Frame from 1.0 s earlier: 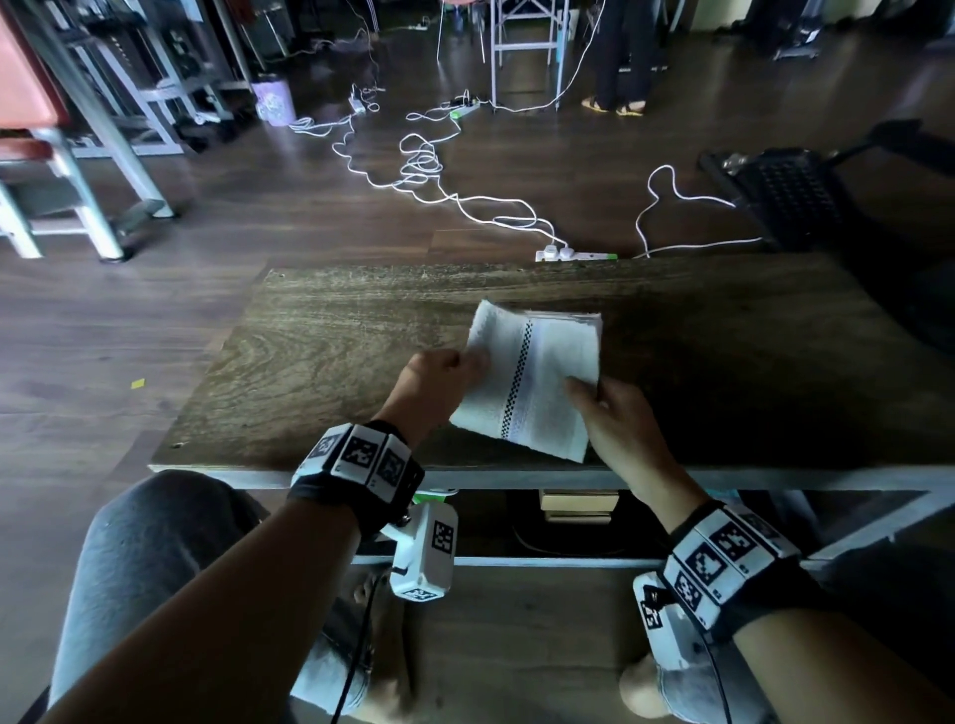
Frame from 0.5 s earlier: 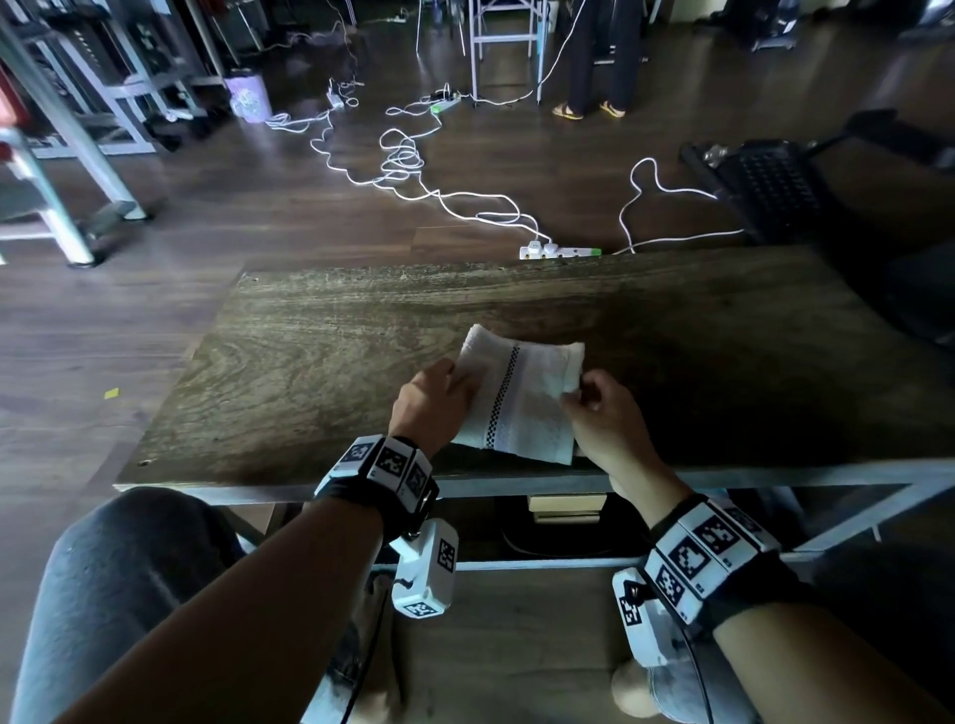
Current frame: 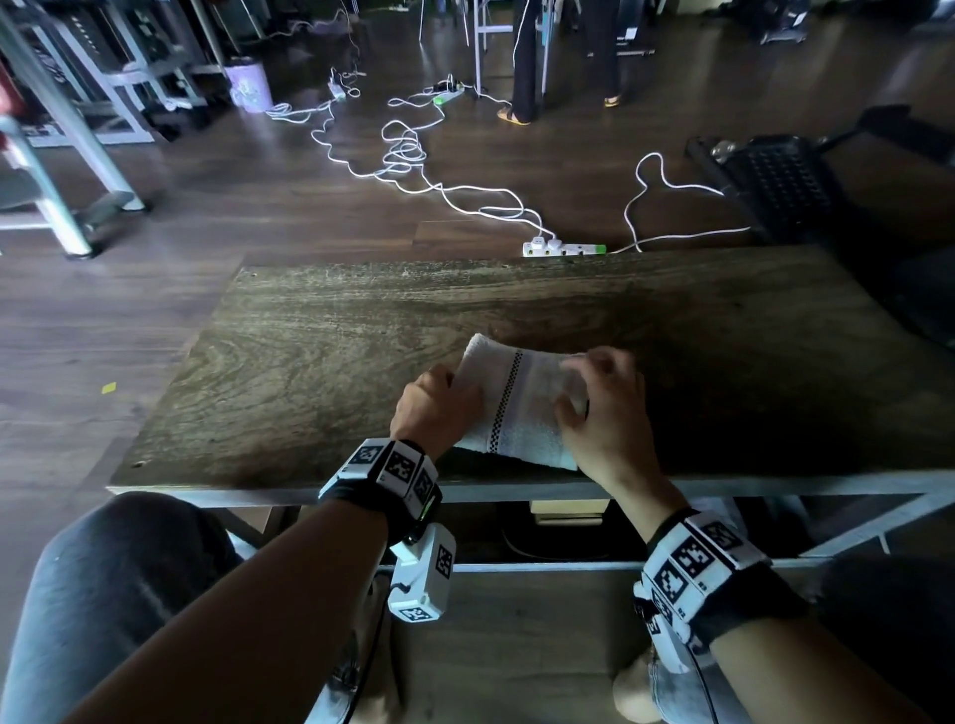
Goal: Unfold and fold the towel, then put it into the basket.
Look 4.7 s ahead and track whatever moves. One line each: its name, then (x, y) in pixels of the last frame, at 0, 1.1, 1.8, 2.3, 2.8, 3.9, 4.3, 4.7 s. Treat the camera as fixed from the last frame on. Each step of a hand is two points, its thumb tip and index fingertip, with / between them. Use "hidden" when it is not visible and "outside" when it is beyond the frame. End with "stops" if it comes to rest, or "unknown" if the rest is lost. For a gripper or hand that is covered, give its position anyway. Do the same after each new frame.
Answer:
white towel with checkered stripe: (521, 402) (460, 394) (461, 398) (461, 399) (491, 414) (501, 438) (437, 409) (225, 390)
left hand: (476, 382)/(459, 395) (511, 466)/(508, 401) (517, 447)/(524, 421) (518, 464)/(535, 441) (488, 418)/(488, 390) (474, 417)/(445, 405) (417, 374)/(396, 381) (147, 369)/(116, 370)
right hand: (556, 403)/(559, 379) (532, 433)/(516, 410) (529, 434)/(514, 426) (536, 418)/(524, 400) (508, 410)/(500, 389) (513, 428)/(577, 384) (487, 384)/(502, 369) (301, 341)/(345, 292)

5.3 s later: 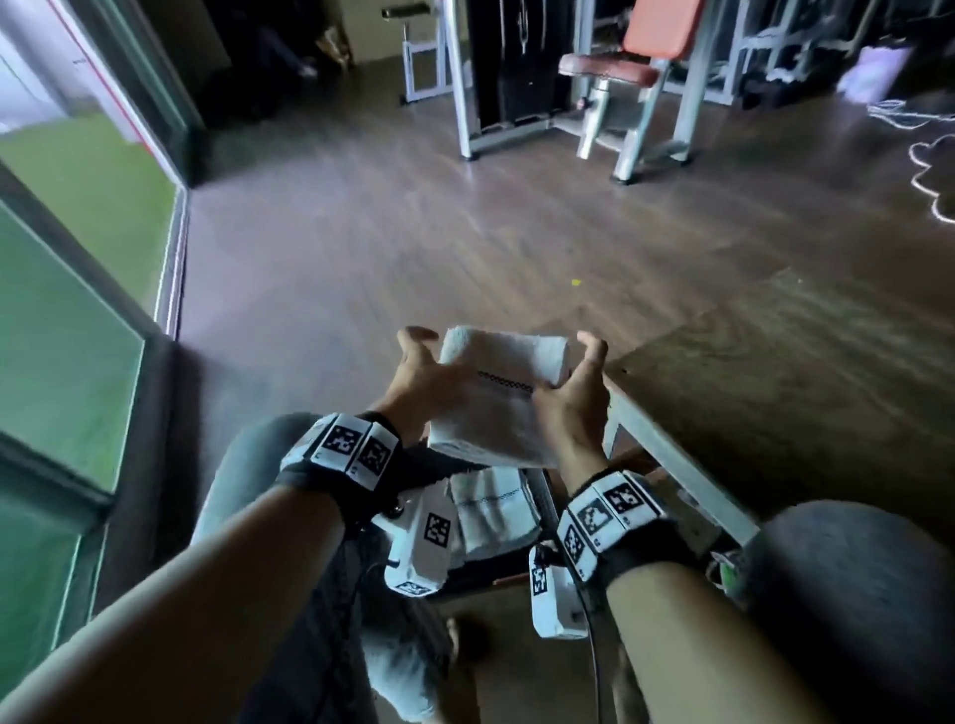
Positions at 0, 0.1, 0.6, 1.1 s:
white towel with checkered stripe: (500, 394) (477, 422) (449, 508) (413, 511)
left hand: (480, 363)/(449, 345) (446, 410)/(439, 392) (431, 507)/(434, 510) (402, 511)/(406, 514)
right hand: (548, 382)/(578, 334) (514, 411)/(535, 376) (484, 502)/(477, 489) (439, 511)/(439, 489)

